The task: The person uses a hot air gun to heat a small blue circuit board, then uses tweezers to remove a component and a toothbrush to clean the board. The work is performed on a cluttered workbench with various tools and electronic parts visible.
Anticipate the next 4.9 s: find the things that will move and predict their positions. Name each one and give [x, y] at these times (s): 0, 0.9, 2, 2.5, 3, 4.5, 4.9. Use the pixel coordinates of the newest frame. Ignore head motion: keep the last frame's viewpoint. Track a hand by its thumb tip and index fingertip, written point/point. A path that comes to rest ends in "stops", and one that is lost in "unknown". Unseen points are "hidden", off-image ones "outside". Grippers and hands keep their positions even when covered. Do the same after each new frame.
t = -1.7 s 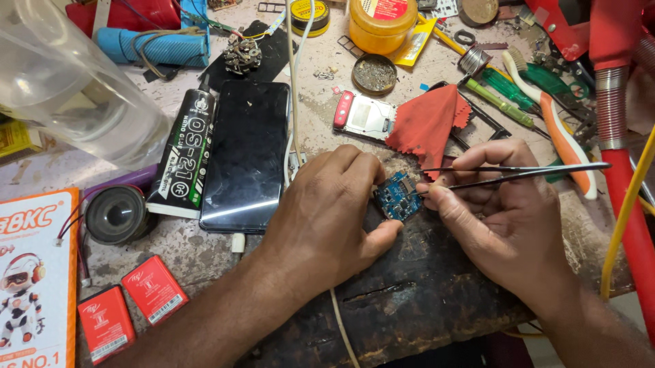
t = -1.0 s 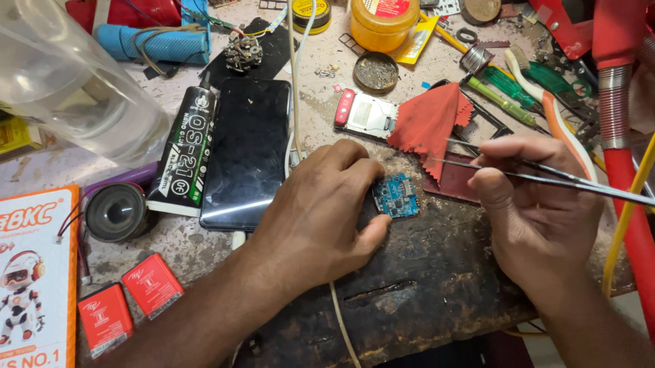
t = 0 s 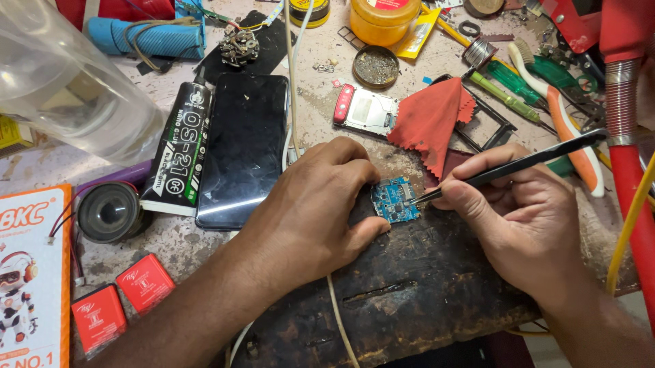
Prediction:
small blue circuit board: [395, 200] [396, 198] [398, 208] [400, 207] [404, 209] [410, 209] [411, 209]
metal tweezers: [509, 168] [510, 172] [538, 174] [535, 193] [535, 228] [515, 243] [520, 231]
left hand: [382, 231]/[374, 182] [381, 230]/[373, 180] [407, 257]/[364, 202] [408, 241]/[393, 160] [406, 240]/[389, 176] [420, 251]/[386, 192] [420, 252]/[389, 192]
right hand: [451, 190]/[461, 175] [450, 192]/[459, 176] [464, 186]/[475, 159] [475, 193]/[487, 172] [454, 211]/[462, 188] [449, 213]/[460, 193] [455, 209]/[459, 183]

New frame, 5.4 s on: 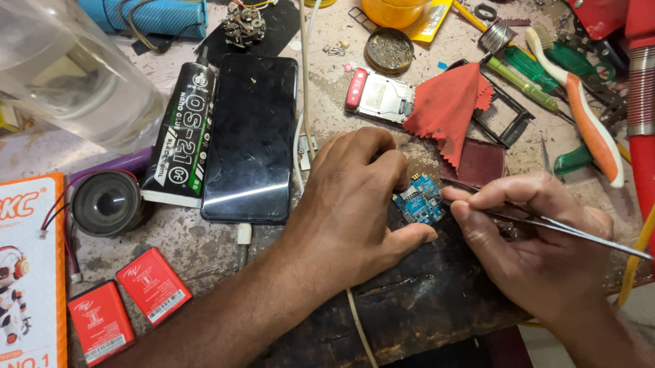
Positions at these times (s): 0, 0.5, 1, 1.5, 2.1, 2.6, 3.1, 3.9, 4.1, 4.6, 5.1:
small blue circuit board: [420, 200] [419, 199] [417, 200] [416, 200] [413, 201] [410, 201] [409, 201] [387, 188] [384, 189] [396, 193] [398, 192]
metal tweezers: [545, 222] [537, 220] [530, 227] [531, 221] [534, 213] [529, 211] [529, 202] [537, 193] [534, 209] [540, 176] [529, 178]
left hand: [428, 239]/[399, 187] [427, 239]/[398, 188] [426, 239]/[398, 186] [420, 243]/[394, 185] [416, 243]/[395, 184] [409, 241]/[388, 188] [409, 243]/[387, 188] [388, 222]/[392, 155] [425, 236]/[361, 166] [393, 232]/[370, 171] [390, 227]/[372, 178]
right hand: [460, 206]/[482, 200] [456, 205]/[478, 198] [451, 207]/[471, 202] [455, 205]/[472, 200] [456, 205]/[469, 194] [452, 205]/[464, 197] [453, 204]/[464, 191] [461, 194]/[479, 180] [450, 205]/[471, 185] [446, 200]/[469, 161] [442, 197]/[468, 162]

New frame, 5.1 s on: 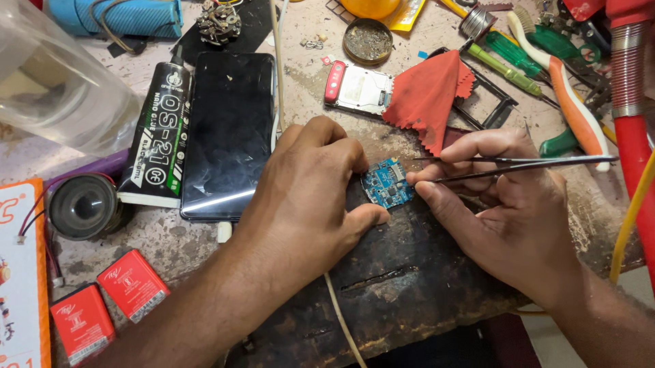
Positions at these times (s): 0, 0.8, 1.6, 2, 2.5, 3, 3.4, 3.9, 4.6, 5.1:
metal tweezers: [517, 166] [510, 159] [522, 119] [510, 154] [508, 171] [509, 172] [509, 170] [505, 174] [506, 180] [502, 191]
left hand: [380, 221]/[360, 172] [379, 219]/[358, 171] [373, 208]/[361, 159] [369, 209]/[357, 164] stops
right hand: [432, 189]/[455, 153] [429, 185]/[452, 148] [449, 166]/[449, 133] [434, 179]/[450, 148] [430, 186]/[447, 162] [430, 186]/[447, 164] [429, 186]/[445, 164] [430, 189]/[441, 171] [429, 189]/[437, 177] [428, 194]/[446, 178]

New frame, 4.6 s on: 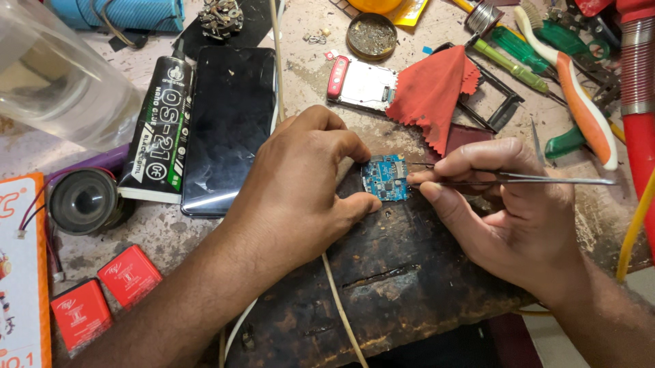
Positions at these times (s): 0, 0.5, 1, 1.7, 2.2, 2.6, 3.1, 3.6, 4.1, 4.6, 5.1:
metal tweezers: [511, 178] [507, 189] [506, 190] [509, 172] [525, 154] [521, 166] [521, 169] [519, 170] [510, 157] [477, 179] [477, 179]
orange and white toothbrush: [570, 80] [570, 80] [570, 80] [570, 80] [570, 80] [570, 80] [570, 80] [570, 80] [570, 80] [562, 75] [488, 240]
right hand: [432, 187]/[440, 175] [431, 192]/[449, 176] [431, 192]/[447, 176] [429, 185]/[439, 170] [441, 180]/[461, 149] [435, 184]/[455, 157] [439, 185]/[456, 162] [436, 184]/[451, 164] [496, 200]/[520, 141] [545, 82]/[561, 47] [494, 252]/[480, 209]

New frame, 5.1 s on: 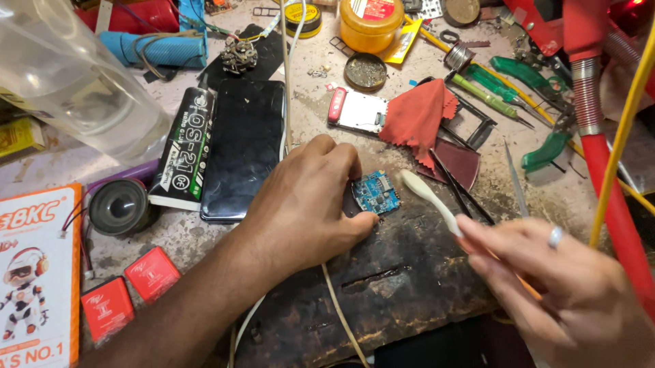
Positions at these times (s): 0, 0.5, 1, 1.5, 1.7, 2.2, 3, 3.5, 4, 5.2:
orange and white toothbrush: [471, 243] [457, 241] [467, 239] [451, 236] [448, 244] [449, 240] [454, 245] [462, 238] [460, 249] [476, 203]
left hand: [368, 215]/[350, 176] [366, 218]/[345, 191] [370, 217]/[349, 183] [368, 219]/[345, 188] [367, 216]/[346, 184] [369, 221]/[344, 182] [372, 221]/[348, 181] [373, 224]/[349, 185] [375, 223]/[352, 180] [368, 216]/[363, 184]
right hand: [482, 261]/[467, 221] [475, 278]/[448, 237] [472, 266]/[446, 221] [464, 266]/[443, 222] [463, 261]/[440, 220] [468, 275]/[445, 233] [463, 277]/[442, 232] [472, 269]/[452, 230] [480, 268]/[458, 229] [486, 216]/[467, 194]

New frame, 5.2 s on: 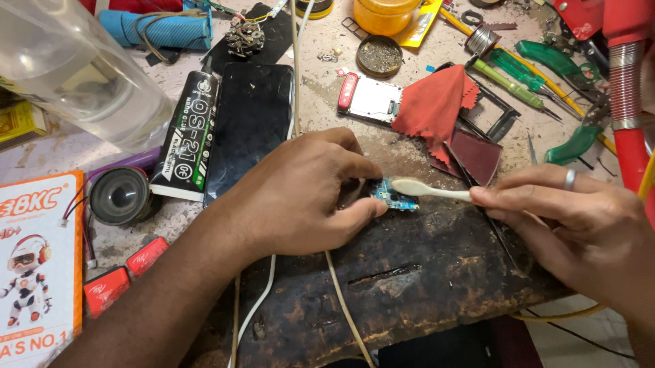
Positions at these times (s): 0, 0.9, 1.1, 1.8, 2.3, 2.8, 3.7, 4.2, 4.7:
metal tweezers: [485, 204] [485, 204] [475, 196] [547, 205] [534, 206] [530, 206] [542, 168] stops
orange and white toothbrush: [491, 199] [524, 146] stops
left hand: [377, 210]/[373, 176] [382, 207]/[370, 182] [382, 206]/[370, 184] [388, 205]/[371, 179] [396, 215]/[361, 189] [401, 213]/[365, 186] [386, 222]/[384, 166] [381, 213]/[395, 165] [380, 214]/[400, 165]
right hand: [501, 212]/[482, 189] [510, 171]/[521, 151] [469, 217]/[480, 187] [488, 187]/[522, 164] [479, 191]/[512, 184] [474, 189]/[507, 182] [490, 180]/[502, 158] [471, 184]/[485, 172] [468, 178]/[484, 167]

